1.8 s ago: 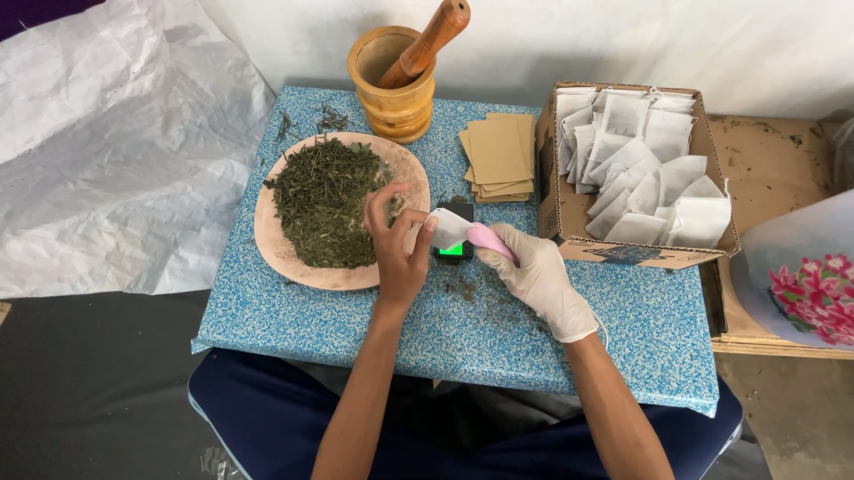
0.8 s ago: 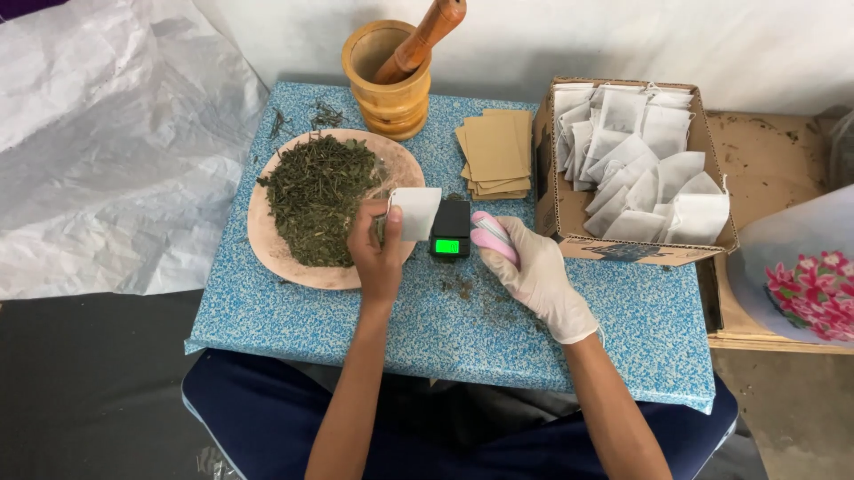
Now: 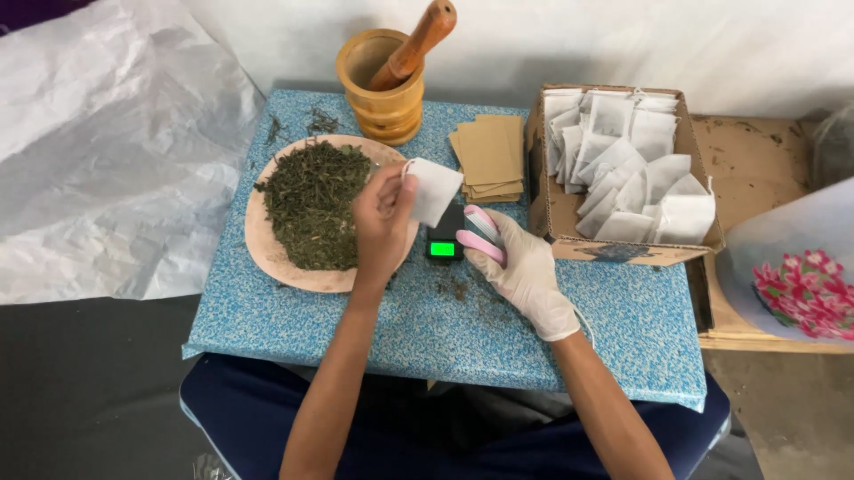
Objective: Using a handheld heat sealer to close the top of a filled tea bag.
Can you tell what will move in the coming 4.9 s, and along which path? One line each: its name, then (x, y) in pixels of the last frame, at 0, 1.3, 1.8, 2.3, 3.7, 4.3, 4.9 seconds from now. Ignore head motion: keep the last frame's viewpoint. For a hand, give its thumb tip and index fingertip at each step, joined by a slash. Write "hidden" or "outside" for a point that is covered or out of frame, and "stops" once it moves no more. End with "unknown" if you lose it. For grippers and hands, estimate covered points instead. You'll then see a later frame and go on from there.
white filled tea bag: (432, 191) (471, 235) (465, 234) (460, 237) stops
left hand: (414, 178)/(416, 170) (462, 226)/(463, 220) (461, 227)/(460, 225) (462, 228)/(462, 227) (458, 222)/(453, 235) (456, 217)/(450, 230) (452, 214)/(445, 230)
right hand: (458, 249)/(476, 208) (454, 258)/(474, 219) (457, 248)/(473, 222) (460, 250)/(477, 225) (465, 242)/(478, 236) stops

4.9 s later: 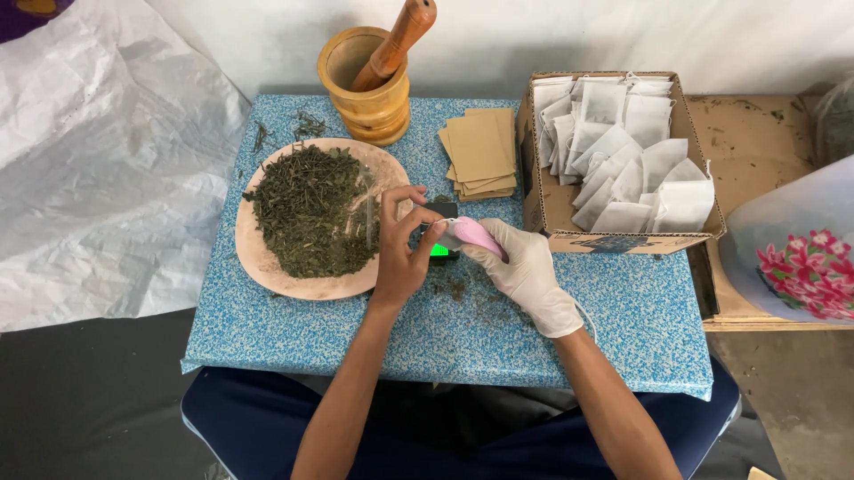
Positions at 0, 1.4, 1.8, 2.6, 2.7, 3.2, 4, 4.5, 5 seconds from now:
white filled tea bag: (448, 233) (443, 229) (440, 225) (403, 215) (410, 224) (440, 237) (441, 232) (447, 228) (453, 233)
left hand: (443, 216)/(437, 232) (431, 212)/(427, 227) (422, 210)/(420, 226) (378, 202)/(391, 210) (388, 205)/(395, 210) (425, 216)/(433, 221) (429, 219)/(433, 220) (443, 223)/(446, 225) (452, 231)/(452, 233)
right hand: (463, 243)/(473, 234) (466, 243)/(475, 237) (463, 245)/(474, 238) (461, 250)/(469, 223) (459, 253)/(468, 219) stops

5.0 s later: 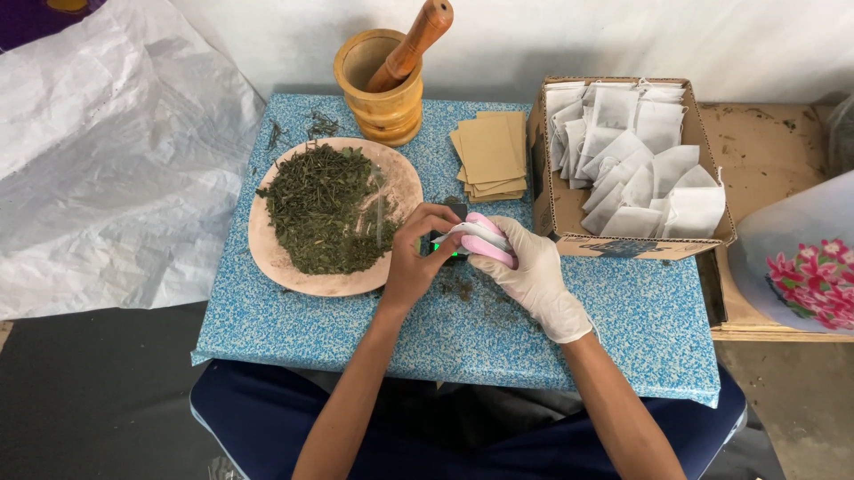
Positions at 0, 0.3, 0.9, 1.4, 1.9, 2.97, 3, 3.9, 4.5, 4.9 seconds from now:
left hand: (464, 231)/(464, 233) (467, 232)/(467, 233) (464, 233)/(469, 235) (465, 233)/(466, 233) (462, 233)/(464, 235) (465, 230)/(461, 237) (465, 230)/(461, 238) (460, 226)/(451, 236) (455, 222)/(448, 232) (446, 217)/(439, 228)
right hand: (464, 256)/(480, 221) (460, 257)/(475, 221) (461, 252)/(474, 226) (464, 253)/(477, 228) (467, 253)/(480, 230) (471, 251)/(485, 238) stops

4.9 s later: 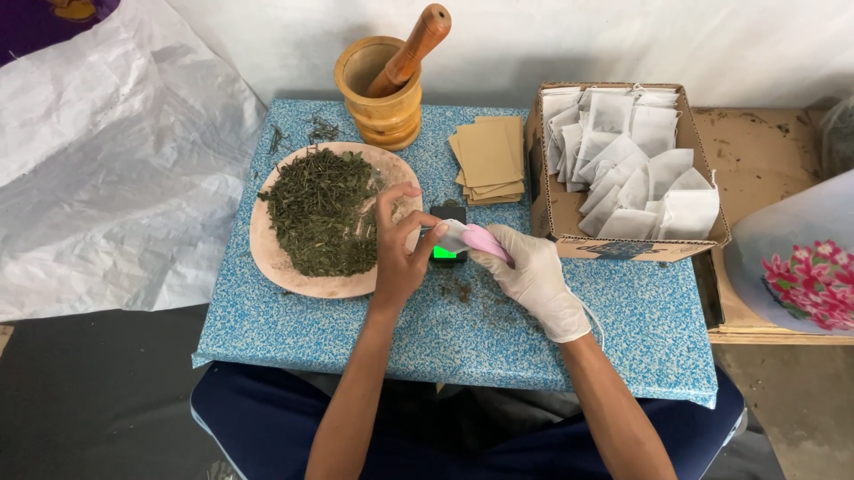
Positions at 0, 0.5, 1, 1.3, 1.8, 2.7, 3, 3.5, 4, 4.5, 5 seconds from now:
white filled tea bag: (452, 236) (448, 233) (446, 230) (447, 229) (445, 230) (433, 217) (450, 233) stops
left hand: (444, 219)/(438, 230) (438, 217)/(431, 228) (432, 214)/(427, 227) (431, 214)/(426, 227) (430, 214)/(424, 228) (412, 212)/(413, 221) (433, 219)/(433, 222) (437, 221)/(436, 221) (444, 224)/(445, 225) (443, 221)/(448, 222) (448, 227)/(449, 230)
right hand: (469, 252)/(483, 242) (472, 250)/(483, 244) (470, 251)/(481, 245) (471, 253)/(481, 246) (469, 253)/(480, 243) (461, 258)/(477, 223) (457, 263)/(475, 220) (468, 252)/(478, 230) (460, 254)/(472, 221) (456, 267)/(485, 214) (465, 263)/(489, 212)

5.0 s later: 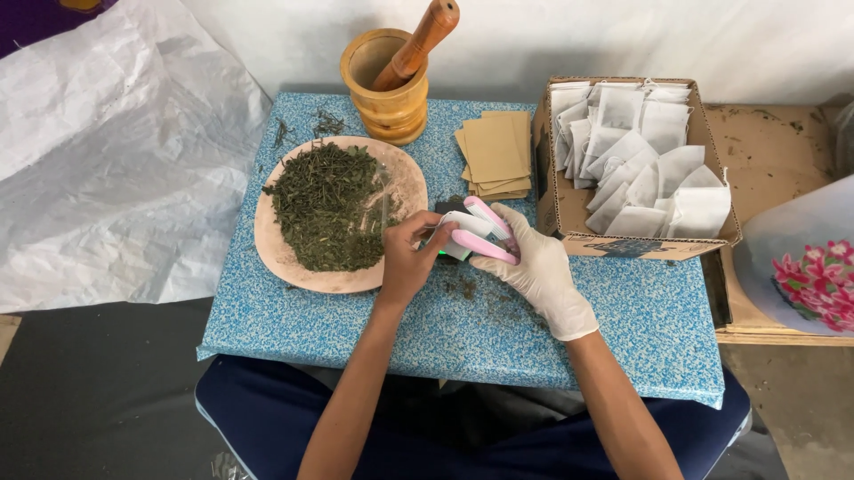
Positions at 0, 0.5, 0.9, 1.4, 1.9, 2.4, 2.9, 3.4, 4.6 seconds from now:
white filled tea bag: (460, 233) (463, 237) (460, 239) (460, 238) (459, 238) (458, 236) (454, 232) (452, 231) (443, 223)
left hand: (454, 222)/(455, 225) (459, 222)/(464, 224) (457, 224)/(464, 228) (461, 226)/(462, 228) (457, 222)/(457, 232) (454, 219)/(449, 231) (450, 217)/(447, 227) (446, 216)/(443, 225) (431, 210)/(427, 222)
right hand: (470, 258)/(495, 207) (468, 258)/(484, 229) (477, 256)/(490, 239) stops

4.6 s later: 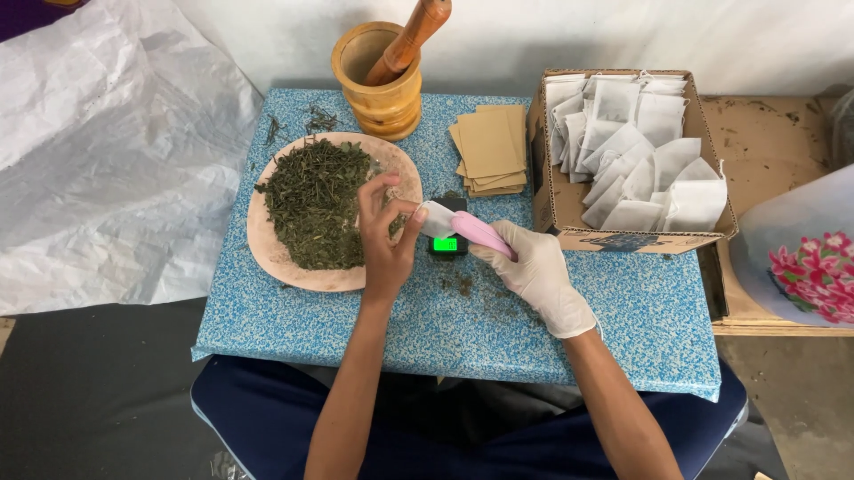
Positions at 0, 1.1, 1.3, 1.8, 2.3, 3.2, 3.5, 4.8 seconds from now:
white filled tea bag: (438, 220) (431, 218) (431, 217) (430, 218) (418, 206) (458, 243) stops
left hand: (425, 207)/(421, 219) (418, 203)/(414, 214) (417, 203)/(415, 214) (416, 204)/(413, 215) (398, 199)/(398, 213) (453, 226)/(454, 224) (453, 228)/(456, 223) (460, 231)/(458, 230)
right hand: (475, 245)/(487, 240) (474, 249)/(485, 243) (474, 249)/(484, 243) (474, 249)/(484, 242) (475, 252)/(489, 241) (463, 260)/(482, 220) (459, 259)/(479, 219) (468, 255)/(479, 235)

